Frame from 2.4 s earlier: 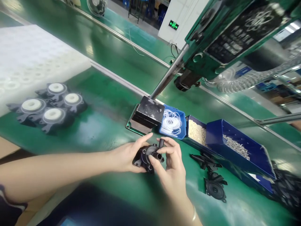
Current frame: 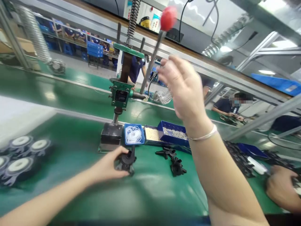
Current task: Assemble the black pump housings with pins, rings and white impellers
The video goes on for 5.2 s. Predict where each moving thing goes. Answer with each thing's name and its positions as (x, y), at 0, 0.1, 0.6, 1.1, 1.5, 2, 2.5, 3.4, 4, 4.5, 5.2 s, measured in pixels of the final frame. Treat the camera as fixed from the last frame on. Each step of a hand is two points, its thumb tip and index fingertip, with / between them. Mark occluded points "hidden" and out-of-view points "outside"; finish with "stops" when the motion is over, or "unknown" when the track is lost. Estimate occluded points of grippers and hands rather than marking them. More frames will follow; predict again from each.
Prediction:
black pump housing assembly: (126, 161) (132, 168) (137, 171) (137, 171) (136, 172) (134, 170) (135, 170) (134, 170) (134, 170) (134, 170) (132, 166)
small silver screws: hidden hidden hidden hidden (167, 129) (145, 167) (143, 169) (143, 168) (143, 169) (144, 168) (137, 159)
left hand: (126, 172)/(128, 154) (132, 181)/(134, 166) (136, 183)/(141, 169) (136, 183)/(141, 170) (135, 183)/(140, 163) (134, 181)/(138, 158) (134, 182)/(139, 162) (134, 183)/(138, 162) (134, 183)/(138, 162) (134, 184)/(138, 161) (135, 163)/(139, 167)
right hand: (177, 64)/(160, 60) (155, 97)/(154, 93) (162, 130)/(164, 130) (166, 126)/(166, 129) (167, 124)/(167, 127) (144, 165)/(146, 169) (143, 170)/(144, 173) (143, 168)/(145, 172) (144, 168)/(144, 172) (143, 164)/(145, 168) (135, 156)/(136, 158)

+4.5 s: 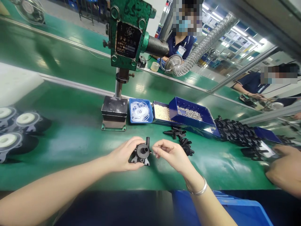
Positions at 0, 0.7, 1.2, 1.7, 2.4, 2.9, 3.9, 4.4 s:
small silver screws: (153, 152) (147, 145) (146, 142) (144, 141) hidden hidden hidden hidden
left hand: (141, 165)/(146, 143) (145, 150)/(149, 153) (141, 148)/(147, 147) (131, 139)/(135, 141) (134, 149)/(138, 152) (136, 154)/(143, 146) (142, 163)/(147, 140) (142, 164)/(145, 137)
right hand: (153, 148)/(154, 151) (146, 142)/(146, 143) (149, 139)/(148, 142) (147, 142)/(144, 141) (152, 142)/(145, 136) (166, 137)/(160, 131) (182, 111)/(185, 114) (171, 134)/(171, 137)

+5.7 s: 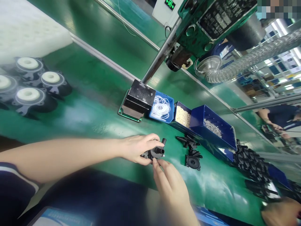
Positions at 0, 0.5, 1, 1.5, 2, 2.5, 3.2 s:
black pump housing assembly: (155, 151) (155, 151) (156, 150) (156, 150) (157, 149) (157, 149) (158, 157)
left hand: (149, 161)/(164, 146) (148, 160)/(164, 139) (149, 160)/(164, 138) (151, 162)/(166, 139) (152, 160)/(164, 136) (156, 143)/(164, 134) (155, 151)/(161, 143)
right hand: (157, 173)/(152, 161) (154, 170)/(151, 161) (156, 167)/(155, 157) (158, 169)/(158, 157) (158, 151)/(162, 138) (155, 154)/(162, 137) (146, 162)/(155, 151)

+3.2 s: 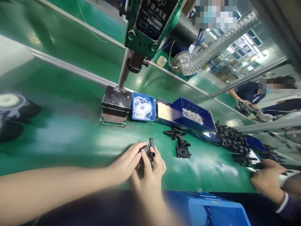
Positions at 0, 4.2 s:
left hand: (141, 152)/(147, 142) (155, 167)/(154, 168)
right hand: (136, 165)/(142, 151) (207, 131)/(208, 134)

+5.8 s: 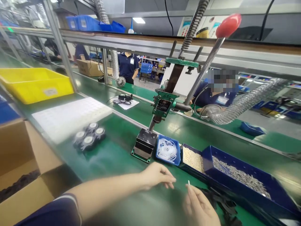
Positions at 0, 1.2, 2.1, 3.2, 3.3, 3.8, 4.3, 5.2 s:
black pump cover with spout: (213, 196) (213, 196) (213, 196) (213, 196) (213, 196) (176, 194) (168, 188) (167, 189)
small metal shaft pin: (189, 184) (177, 192) (176, 195) (172, 197) (173, 195) (187, 193) (183, 192) (175, 194)
left hand: (179, 181)/(175, 182) (175, 186)/(167, 189) (176, 190)/(169, 193) (173, 194)/(166, 195) (173, 202)/(170, 196) (178, 207)/(173, 178) (177, 200)/(175, 176) (177, 200)/(177, 181)
right hand: (189, 188)/(186, 187) (183, 201)/(182, 200) (181, 208)/(180, 200) (176, 200)/(171, 202) (180, 199)/(175, 202) (188, 197)/(183, 198) (186, 198)/(181, 197) (179, 203)/(175, 201)

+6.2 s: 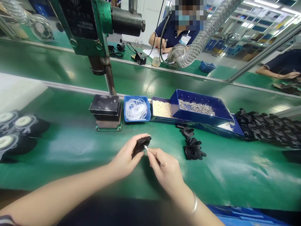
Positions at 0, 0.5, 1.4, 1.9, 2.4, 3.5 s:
black pump cover with spout: (142, 145) (143, 146) (150, 148) (144, 149) (138, 150) (109, 140)
black housing with white impeller: (6, 143) (6, 143) (6, 143) outside (69, 156) (99, 147)
small metal shaft pin: (146, 148) (146, 149) hidden hidden (133, 159) hidden
left hand: (143, 152)/(147, 136) (142, 152)/(149, 137) (140, 155)/(154, 148) (36, 160)/(34, 125) (82, 169)/(83, 139) (114, 160)/(114, 129)
right hand: (150, 154)/(147, 155) (149, 154)/(147, 155) (156, 145)/(149, 138) unknown

